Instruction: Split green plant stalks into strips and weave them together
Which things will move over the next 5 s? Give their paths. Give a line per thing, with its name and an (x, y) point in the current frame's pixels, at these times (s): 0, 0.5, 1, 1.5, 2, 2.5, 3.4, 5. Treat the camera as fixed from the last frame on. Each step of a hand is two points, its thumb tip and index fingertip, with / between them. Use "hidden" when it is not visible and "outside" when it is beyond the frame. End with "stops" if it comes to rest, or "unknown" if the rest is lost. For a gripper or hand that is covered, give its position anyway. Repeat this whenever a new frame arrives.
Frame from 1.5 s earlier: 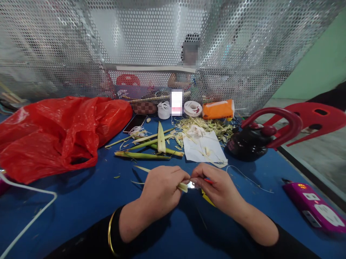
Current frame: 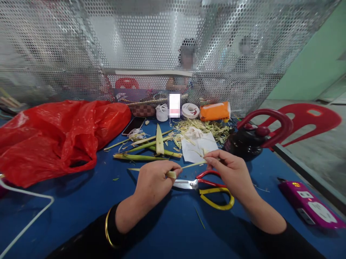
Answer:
wide pale green stalk sheath: (157, 173) (154, 171) (153, 174) (161, 172) (164, 157) (166, 157) (168, 158) (208, 147)
thin pale green stalk strip: (194, 165) (193, 160) (176, 164) (182, 141) (185, 127) (178, 132) (151, 121) (179, 126)
left hand: (178, 170)/(181, 173) (175, 167)/(177, 171) (177, 187)/(184, 157) (179, 180)/(181, 153) (181, 178)/(181, 162) (182, 178)/(181, 169) (185, 184)/(184, 178) (177, 137)/(176, 138)
right hand: (205, 158)/(204, 161) (210, 155)/(209, 161) (185, 174)/(183, 174) (174, 177)/(176, 177) (188, 127)/(189, 126) (185, 131)/(187, 127) (167, 124)/(167, 125) (212, 149)/(204, 151)

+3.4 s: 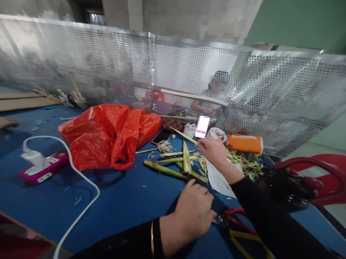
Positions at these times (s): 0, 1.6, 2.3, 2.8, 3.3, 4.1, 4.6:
wide pale green stalk sheath: (199, 178) (250, 181) (249, 183) (254, 179) (221, 183) (202, 177) (204, 178)
thin pale green stalk strip: (185, 136) (212, 149) hidden hidden hidden hidden hidden
left hand: (217, 213)/(214, 205) (209, 159)/(206, 159) (205, 151)/(202, 146) (209, 150)/(207, 144) (229, 188)/(227, 186) (216, 185)/(213, 185) (218, 184)/(215, 184)
right hand: (200, 143)/(199, 144) (257, 186)/(243, 184) (251, 188)/(240, 188) (255, 186)/(244, 185) (232, 192)/(231, 197) (213, 198)/(214, 197) (221, 195)/(220, 198)

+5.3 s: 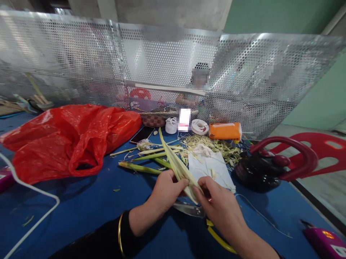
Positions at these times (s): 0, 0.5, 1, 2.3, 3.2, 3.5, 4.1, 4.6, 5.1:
wide pale green stalk sheath: (180, 170) (180, 172) (182, 173) (190, 175) (188, 188) (185, 186) (177, 185) (187, 190) (185, 189)
thin pale green stalk strip: hidden hidden hidden (210, 200) (205, 216) (209, 218) (226, 217) (203, 207) (197, 201)
left hand: (189, 182)/(189, 180) (191, 178)/(191, 178) (193, 184)/(192, 182) (193, 182)/(193, 189) (193, 181)/(189, 189) (190, 178)/(186, 185) (186, 172)/(182, 179) (211, 202)/(203, 203) (207, 197)/(203, 203)
right hand: (195, 189)/(198, 190) (195, 182)/(195, 192) (189, 187)/(194, 196) (199, 179)/(204, 190) (198, 181)/(203, 192) (202, 182)/(207, 193) (219, 187)/(222, 199) (204, 176)/(207, 185) (204, 176)/(206, 183)

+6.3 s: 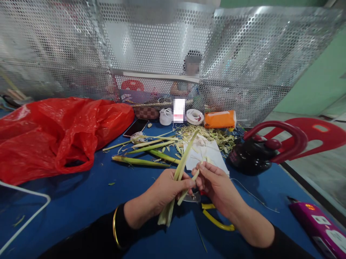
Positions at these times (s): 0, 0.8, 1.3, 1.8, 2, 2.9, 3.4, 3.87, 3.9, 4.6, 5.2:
wide pale green stalk sheath: (178, 176) (170, 174) (173, 184) (179, 158) (178, 158) (175, 161) (179, 155) (182, 146) (181, 146) (196, 151) (193, 150)
thin pale green stalk strip: (191, 183) (182, 187) (210, 148) hidden hidden hidden hidden hidden hidden hidden hidden
narrow pale stalk sliver: hidden hidden hidden hidden hidden hidden hidden hidden hidden (192, 187) (212, 166)
left hand: (198, 183)/(194, 189) (192, 171)/(187, 175) (179, 157)/(187, 166) (190, 171)/(187, 167) (188, 170)/(187, 170) (188, 172)/(190, 177) (194, 175)/(192, 178) (185, 176)/(187, 176) (185, 176)/(187, 175) (191, 175)/(191, 179) (188, 172)/(186, 180)
right hand: (197, 164)/(197, 172) (183, 179)/(183, 188) (210, 154)/(213, 150) (189, 180)/(190, 187) (190, 176)/(189, 184) (186, 181)/(192, 182) (189, 177)/(193, 179) (190, 180)/(194, 180) (190, 181)/(194, 179) (186, 175)/(194, 183) (210, 167)/(210, 171)

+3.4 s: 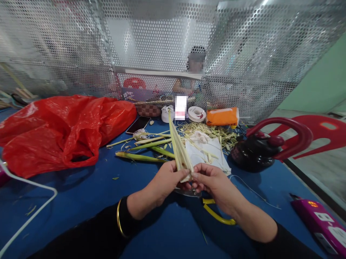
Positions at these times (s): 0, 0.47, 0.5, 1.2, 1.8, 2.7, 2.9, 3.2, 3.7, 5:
wide pale green stalk sheath: (180, 151) (183, 143) (182, 143) (197, 147) (194, 146) (198, 147) (187, 150) (189, 148) (186, 138) (173, 162)
narrow pale stalk sliver: hidden hidden hidden (193, 182) (213, 161) (273, 128) (311, 123) (256, 121) hidden hidden
left hand: (194, 171)/(193, 173) (186, 171)/(188, 171) (186, 171)/(188, 171) (192, 171)/(191, 175) (189, 168)/(187, 175) (183, 168)/(185, 171) (182, 168)/(184, 170) (185, 166)/(187, 169) (191, 165)/(192, 162) (181, 159)/(181, 163)
right hand: (190, 172)/(194, 175) (190, 175)/(195, 175) (191, 176)/(195, 175) (187, 170)/(194, 179) (210, 162)/(211, 166) (299, 138)/(297, 143) (322, 133)/(321, 144) (237, 142)/(236, 147) (183, 178)/(183, 175) (225, 206)/(198, 182)

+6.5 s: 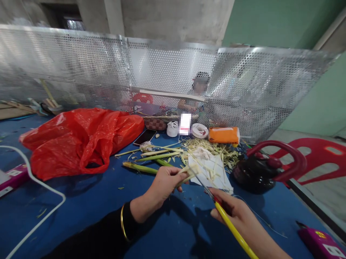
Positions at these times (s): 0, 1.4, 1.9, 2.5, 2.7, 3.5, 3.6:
wide pale green stalk sheath: (181, 175) (170, 172) (179, 180) (179, 181) (182, 196) (183, 205) (183, 206)
red and yellow handled scissors: (215, 201) (205, 215) stops
left hand: (190, 173)/(189, 180) (179, 162)/(178, 166) (188, 174)/(186, 177) (189, 172)/(184, 173) (189, 170)/(186, 174) stops
right hand: (208, 209)/(202, 193) (216, 223)/(200, 207) (191, 168)/(191, 166) (182, 169)/(185, 172) (190, 162)/(194, 165) (184, 170)/(187, 174) (184, 171)/(187, 174)

